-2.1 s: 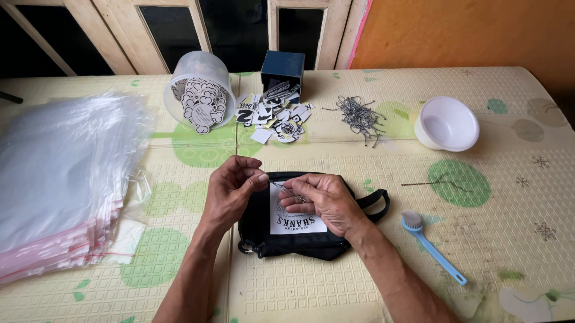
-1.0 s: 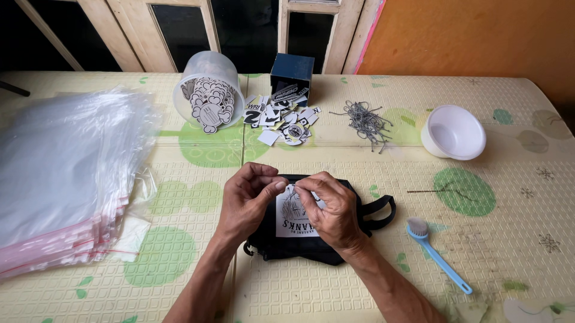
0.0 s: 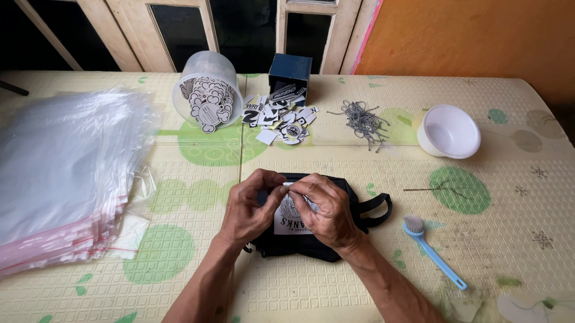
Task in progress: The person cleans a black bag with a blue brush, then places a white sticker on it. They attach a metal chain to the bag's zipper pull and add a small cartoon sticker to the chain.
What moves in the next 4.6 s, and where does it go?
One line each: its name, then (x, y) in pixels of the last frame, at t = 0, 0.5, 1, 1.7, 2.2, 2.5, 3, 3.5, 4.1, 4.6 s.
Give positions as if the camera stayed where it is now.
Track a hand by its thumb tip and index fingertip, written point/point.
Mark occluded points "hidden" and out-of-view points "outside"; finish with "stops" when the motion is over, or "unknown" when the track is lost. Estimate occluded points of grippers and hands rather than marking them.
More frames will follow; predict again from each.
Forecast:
thin gray tag string: (287, 187) (313, 205) (374, 254) (362, 252) (347, 250) stops
left hand: (286, 187)/(284, 182) (306, 201)/(309, 195) (335, 247)/(336, 255) (347, 252)/(338, 248) (335, 244)/(333, 234) (334, 242)/(333, 233) (336, 245)/(337, 235) (337, 249)/(337, 235) (337, 249)/(337, 236) (334, 245)/(336, 234)
right hand: (291, 190)/(288, 192) (319, 204)/(316, 208) (374, 252)/(373, 256) (369, 255)/(368, 258) (351, 251)/(351, 254) (347, 252)/(348, 255) (347, 251)/(349, 255) (346, 252)/(349, 256) (347, 252)/(346, 256) (341, 258)/(344, 251)

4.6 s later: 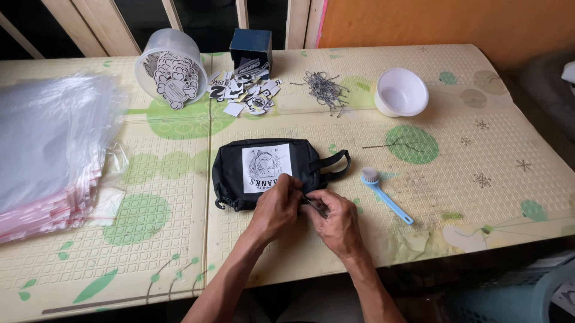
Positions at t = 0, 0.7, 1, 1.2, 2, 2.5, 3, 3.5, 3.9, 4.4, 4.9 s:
cartoon die-cut paper tag: (175, 91) (175, 91) (175, 91) (175, 91) (175, 91) (175, 91) (175, 91) (171, 86) (154, 78) (173, 90) (259, 150)
left hand: (297, 195)/(300, 187) (298, 195)/(300, 190) (301, 199)/(299, 190) (302, 199)/(300, 191) (301, 196)/(305, 193) (292, 188)/(294, 186) (294, 184)/(291, 190) (175, 93)/(158, 90) (182, 93)/(152, 84) (164, 90)/(155, 87) (255, 154)/(244, 158)
right hand: (303, 205)/(305, 198) (305, 199)/(303, 201) (307, 199)/(303, 201) (306, 200)/(303, 201) (308, 200)/(305, 202) (307, 198)/(305, 199) (307, 196)/(305, 199) stops

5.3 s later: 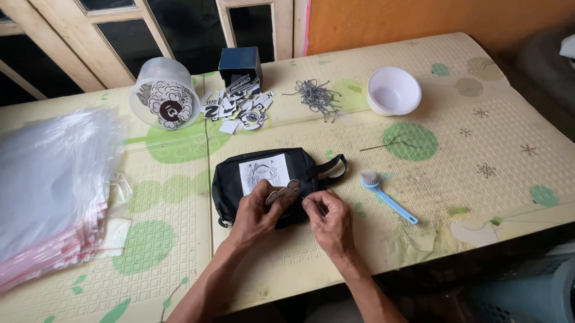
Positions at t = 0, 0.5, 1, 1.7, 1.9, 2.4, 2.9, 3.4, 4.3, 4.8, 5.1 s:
cartoon die-cut paper tag: (284, 195) (292, 201) (298, 206) (302, 205) (302, 207) (307, 212) (304, 215) (297, 200) (298, 196) stops
left hand: (286, 198)/(279, 201) (294, 207)/(288, 209) (298, 213)/(290, 212) (300, 206)/(298, 200) (298, 201)/(298, 186) (299, 209)/(300, 202) (299, 205)/(302, 204) (298, 219)/(305, 198) (302, 207)/(305, 202) (299, 200)/(302, 199) (297, 199)/(299, 201)

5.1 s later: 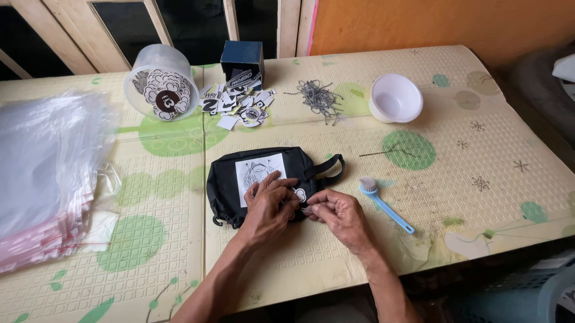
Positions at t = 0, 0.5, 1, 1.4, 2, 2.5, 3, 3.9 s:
right hand: (313, 207)/(306, 202) (311, 213)/(301, 203) (295, 213)/(293, 209) (306, 204)/(304, 200) (310, 218)/(305, 214) (317, 212)/(316, 219) (307, 206)/(304, 201) (305, 208)/(303, 202)

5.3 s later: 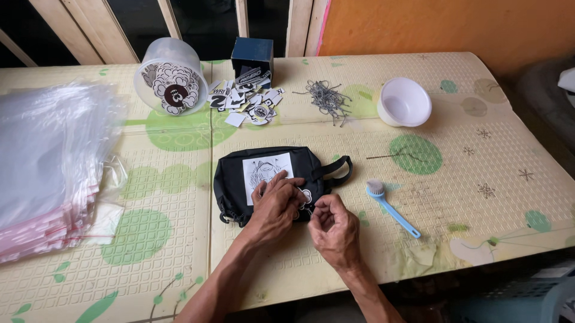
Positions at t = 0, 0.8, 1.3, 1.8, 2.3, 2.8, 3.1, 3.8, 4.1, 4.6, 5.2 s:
thin gray tag string: (312, 212) (306, 208) (305, 209) (312, 210) (312, 213) (317, 219) (324, 214) (310, 204) (311, 203) (310, 204) (311, 220)
left hand: (290, 204)/(303, 204) (295, 206)/(304, 209) (288, 216)/(302, 210) (304, 203)/(305, 208) (300, 200)/(302, 209) (299, 198)/(299, 204) (303, 201)/(301, 192) (307, 207)/(309, 202) (315, 225)/(309, 198) (307, 213)/(309, 206) (307, 207)/(308, 204)
right hand: (315, 219)/(316, 209) (308, 211)/(318, 203) (308, 211)/(316, 204) (318, 207)/(321, 203) (318, 219)/(316, 209) (324, 225)/(321, 228) (338, 221)/(332, 221) (310, 210)/(304, 210) (314, 201)/(310, 204) (313, 205)/(310, 205) (313, 230)/(312, 221)

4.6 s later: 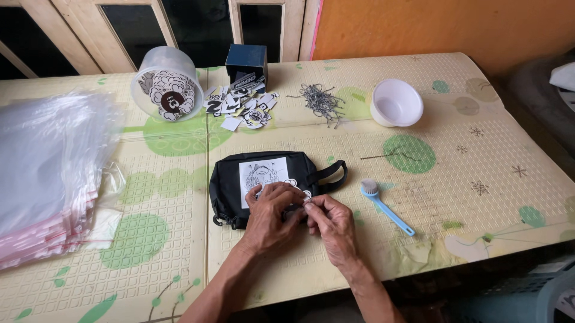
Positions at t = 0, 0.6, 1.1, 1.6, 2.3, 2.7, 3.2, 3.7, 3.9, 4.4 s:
thin gray tag string: (305, 205) (306, 220) (310, 219) (318, 231) (315, 233) (299, 218) (299, 222) (310, 211) (306, 206) (317, 199)
right hand: (307, 205)/(305, 205) (307, 230)/(306, 221) (306, 202)/(307, 207) (312, 200)/(312, 207) (313, 217)/(301, 213) (303, 221)/(297, 218) (306, 207)/(302, 204) (303, 205)/(312, 206) (304, 205)/(304, 205) (305, 204)/(311, 207)

